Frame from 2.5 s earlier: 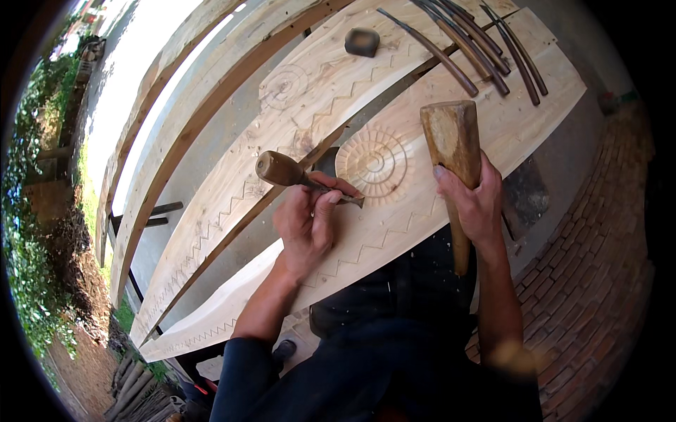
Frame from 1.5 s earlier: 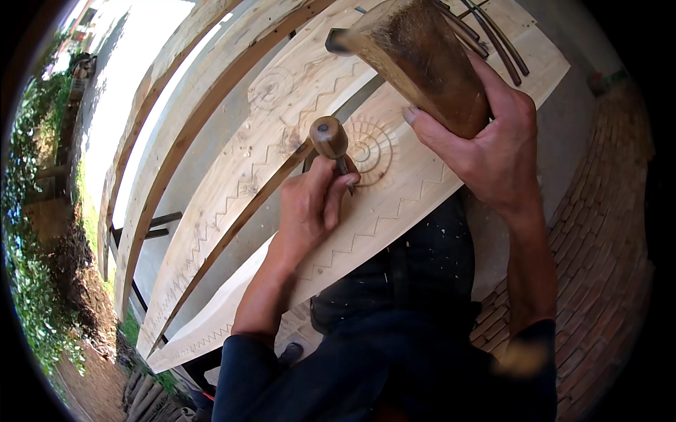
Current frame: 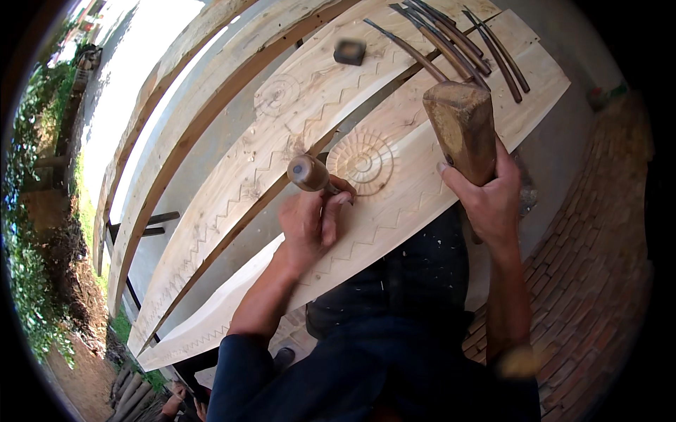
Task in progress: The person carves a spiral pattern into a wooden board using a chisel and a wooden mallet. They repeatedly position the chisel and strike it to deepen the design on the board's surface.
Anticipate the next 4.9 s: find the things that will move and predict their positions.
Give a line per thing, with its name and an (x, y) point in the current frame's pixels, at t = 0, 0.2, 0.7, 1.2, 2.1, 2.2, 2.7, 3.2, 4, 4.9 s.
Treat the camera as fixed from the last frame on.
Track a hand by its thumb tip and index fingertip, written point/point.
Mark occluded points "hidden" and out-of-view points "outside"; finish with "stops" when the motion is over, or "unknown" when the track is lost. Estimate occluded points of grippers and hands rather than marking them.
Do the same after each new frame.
chisel with bulbous wooden handle: (322, 183) (301, 184) (311, 174) (312, 172) (347, 175) (346, 170) (315, 180) (303, 173) (311, 174) (341, 166)
wooden mallet: (466, 142) (450, 158) (446, 157) (445, 157) (410, 117) (435, 72) (470, 104) (447, 155) (445, 152) (507, 71)
left hand: (336, 191)/(336, 187) (327, 191)/(326, 182) (334, 186)/(332, 179) (337, 184)/(332, 182) (357, 189)/(355, 186) (356, 189)/(353, 187) (341, 187)/(337, 184) (331, 185)/(327, 175) (335, 183)/(333, 175) (353, 180)/(350, 181)
right hand: (445, 166)/(458, 131) (434, 176)/(443, 150) (433, 177)/(443, 148) (431, 177)/(442, 147) (442, 116)/(393, 63) (448, 83)/(433, 13) (446, 136)/(464, 83) (429, 172)/(436, 146) (428, 171)/(436, 147) (462, 68)/(469, 42)

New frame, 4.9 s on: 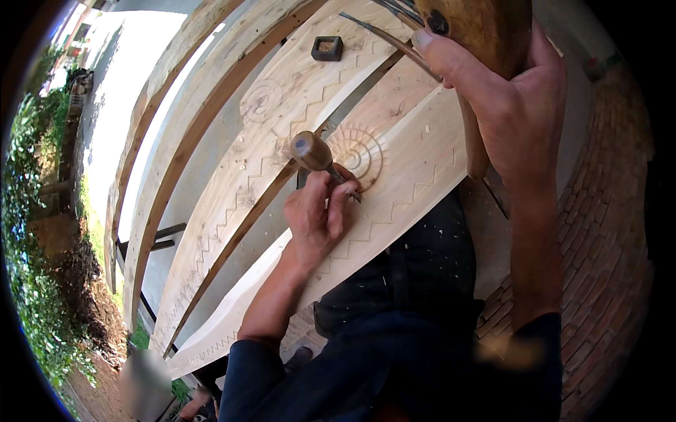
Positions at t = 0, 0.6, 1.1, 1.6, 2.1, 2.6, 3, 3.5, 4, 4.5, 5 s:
chisel with bulbous wooden handle: (328, 167) (331, 176) (351, 132) (345, 141) (297, 175) (299, 176) (300, 175) (367, 131) (390, 145) (316, 197) (298, 195)
wooden mallet: (481, 47) (403, 91) (449, 136) (448, 135) (438, 138) (436, 138) (435, 137) (437, 129) (449, 91) (405, 71) (398, 82)
left hand: (342, 180)/(338, 181) (350, 186)/(346, 185) (360, 164)/(357, 149) (358, 173)/(350, 161) (339, 188)/(331, 181) (341, 189)/(331, 180) (340, 187)/(332, 181) (372, 175)/(362, 161) (379, 187)/(369, 173) (354, 199)/(348, 193) (350, 197)/(334, 190)
right hand: (428, 51)/(437, 22) (422, 100)/(399, 48) (429, 146)/(437, 139) (425, 146)/(434, 141) (418, 153)/(427, 144) (416, 153)/(425, 143) (415, 154)/(425, 143) (418, 146)/(427, 137) (428, 119)/(438, 95) (401, 115)/(408, 38) (398, 127)/(413, 56)

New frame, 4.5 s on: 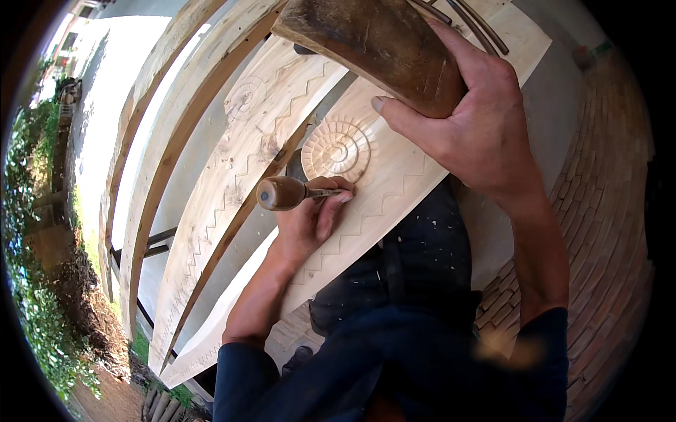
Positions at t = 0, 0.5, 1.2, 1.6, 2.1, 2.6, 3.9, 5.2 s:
chisel with bulbous wooden handle: (304, 192) (286, 190) (329, 159) (339, 148) (292, 116) (337, 114) (366, 130) (297, 124)
wooden mallet: (391, 55) (384, 68) (376, 85) (386, 30) (488, 55) (478, 76) (492, 10) (463, 107)
left hand: (344, 193)/(337, 187) (340, 191)/(322, 184) (351, 181)/(326, 178) (351, 180)/(336, 176) (340, 152)/(333, 149) (359, 158)/(351, 156) (369, 173)/(358, 167) (340, 152)/(340, 145)
right hand: (388, 101)/(393, 21) (386, 115)/(399, 40) (418, 72)/(373, 28) (417, 43)/outside (457, 89)/(460, 70) (452, 109)/(457, 91) (447, 41)/(458, 9) (437, 132)/(446, 119)

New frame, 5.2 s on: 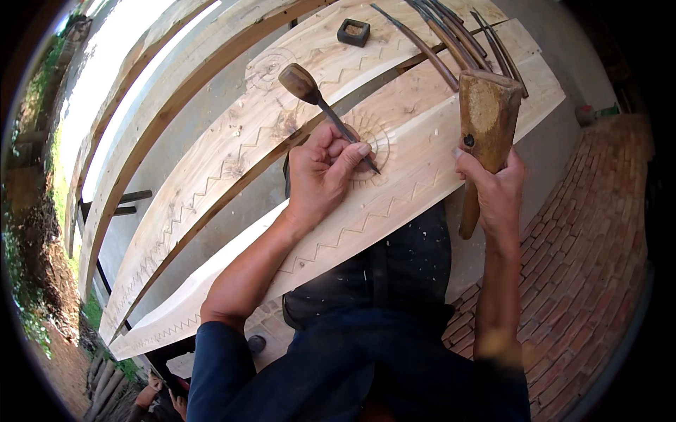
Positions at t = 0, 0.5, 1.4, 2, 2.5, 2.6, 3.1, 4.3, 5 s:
chisel with bulbous wooden handle: (325, 108) (345, 113) (372, 124) (387, 128) (387, 131) (380, 128) (324, 101) (361, 113) (377, 124)
wooden mallet: (485, 135) (478, 135) (472, 124) (528, 71) (573, 75) (449, 79) (471, 138) (460, 141) (513, 88)
left hand: (363, 146)/(362, 139) (374, 153)/(368, 153) (381, 164)/(372, 159) (387, 166)/(375, 163) (387, 167)/(374, 165) (382, 165)/(370, 162) (364, 138)/(363, 136) (385, 154)/(377, 149) (384, 159)/(377, 153)
right hand: (457, 151)/(465, 141) (451, 153)/(460, 145) (447, 143)/(458, 126) (494, 76)/(508, 53) (494, 86)/(499, 22) (486, 93)/(461, 33) (444, 153)/(452, 147) (438, 155)/(445, 150) (482, 99)/(497, 79)

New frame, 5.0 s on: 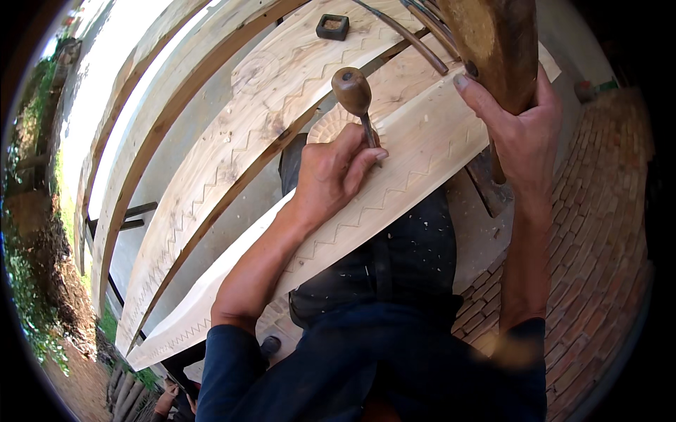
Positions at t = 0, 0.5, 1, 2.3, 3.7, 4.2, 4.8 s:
chisel with bulbous wooden handle: (364, 116) (361, 115) (308, 98) (349, 112) (305, 92) (329, 100) (338, 103)
wooden mallet: (499, 63) (534, 16) (485, 60) (462, 50) (458, 100) (448, 113) (447, 112)
left hand: (375, 151)/(368, 146) (376, 151)/(367, 148) (356, 128)/(353, 125) (380, 143)/(366, 140) (358, 122)/(353, 120) (367, 128)/(364, 124) (374, 132)/(364, 131)
right hand: (466, 78)/(481, 56) (447, 30)/outside (457, 89)/(471, 63) (449, 87)/(462, 49) (438, 117)/(442, 113) (427, 123)/(435, 122) (428, 124)/(435, 124)

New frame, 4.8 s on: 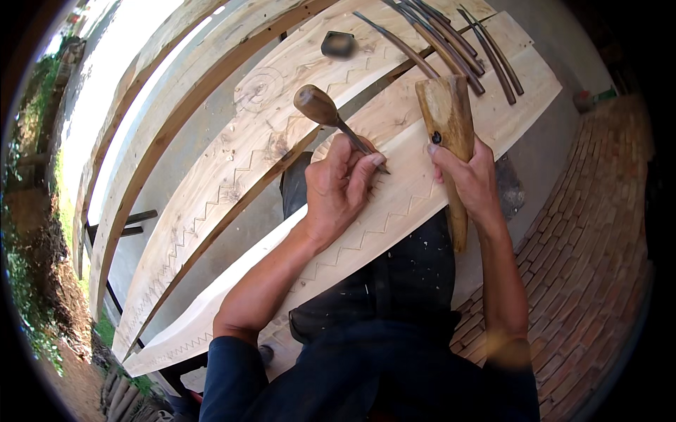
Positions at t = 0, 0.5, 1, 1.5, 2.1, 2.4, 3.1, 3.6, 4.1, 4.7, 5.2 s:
chisel with bulbous wooden handle: (341, 126) (341, 127) (354, 133) (344, 135) (360, 132) (296, 121) (335, 117) (349, 123) (352, 130) (339, 135) (291, 133)
wooden mallet: (449, 135) (447, 134) (455, 96) (412, 4) (473, 134) (456, 139) (457, 138) (456, 137) (481, 38) (398, 82) (469, 137)
left hand: (376, 155)/(367, 154) (377, 157)/(368, 155) (382, 161)/(371, 160) (378, 160)/(369, 159) (380, 161)/(368, 156) (346, 137)/(343, 133) (369, 148)/(366, 141) (379, 151)/(370, 147) (382, 155)/(368, 156) (377, 154)/(365, 154) (345, 140)/(339, 134)
right hand: (430, 147)/(437, 147) (429, 146)/(435, 146) (434, 119)/(449, 91) (448, 29)/outside (449, 142)/(453, 142) (436, 152)/(442, 150) (435, 152)/(442, 149) (435, 151)/(443, 150) (461, 67)/(480, 24) (442, 61)/(393, 12) (451, 134)/(448, 139)

